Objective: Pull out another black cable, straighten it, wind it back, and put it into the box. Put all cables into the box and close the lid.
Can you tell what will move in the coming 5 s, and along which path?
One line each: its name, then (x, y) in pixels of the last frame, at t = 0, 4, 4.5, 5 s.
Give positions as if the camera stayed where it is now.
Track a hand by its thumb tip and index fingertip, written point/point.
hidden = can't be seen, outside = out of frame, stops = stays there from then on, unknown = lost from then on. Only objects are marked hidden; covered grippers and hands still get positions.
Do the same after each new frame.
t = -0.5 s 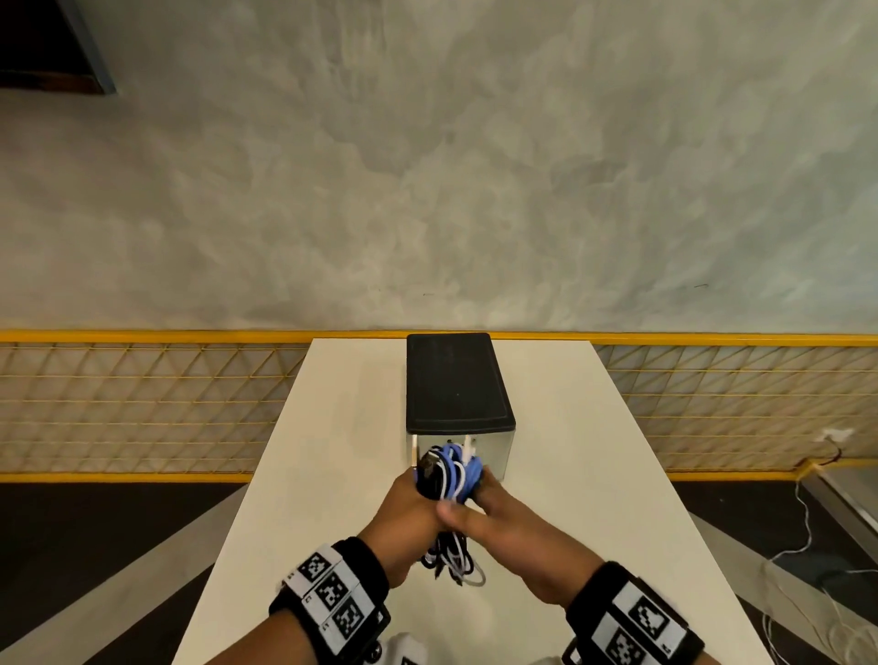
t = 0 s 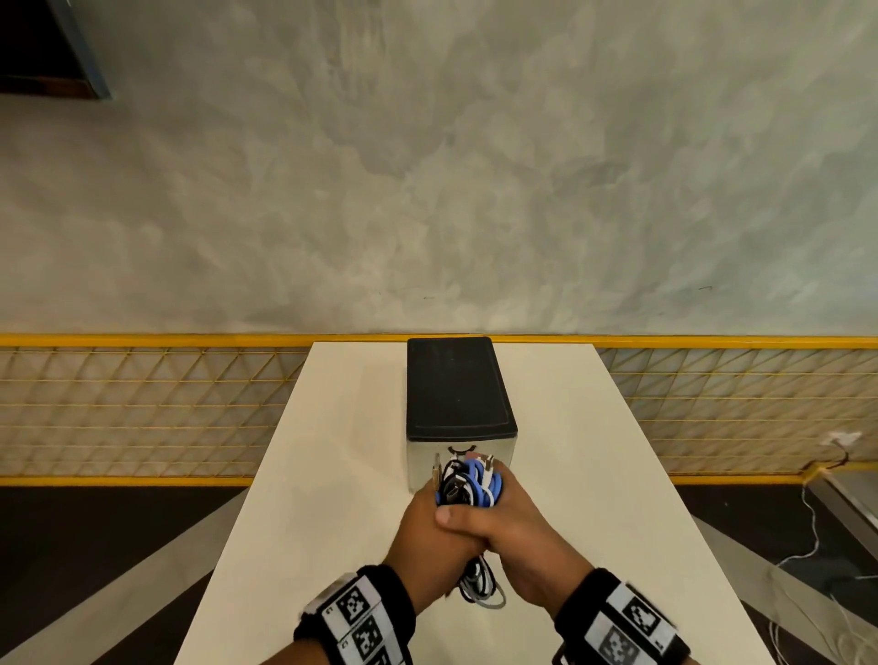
bundle of black, white and blue cables: (469, 521) (503, 461) (501, 420) (501, 420)
translucent plastic drawer: (464, 452) hidden hidden (488, 475)
left hand: (486, 512)/(503, 494) (509, 475)/(471, 456) (486, 420)/(475, 409) (469, 424)/(483, 415)

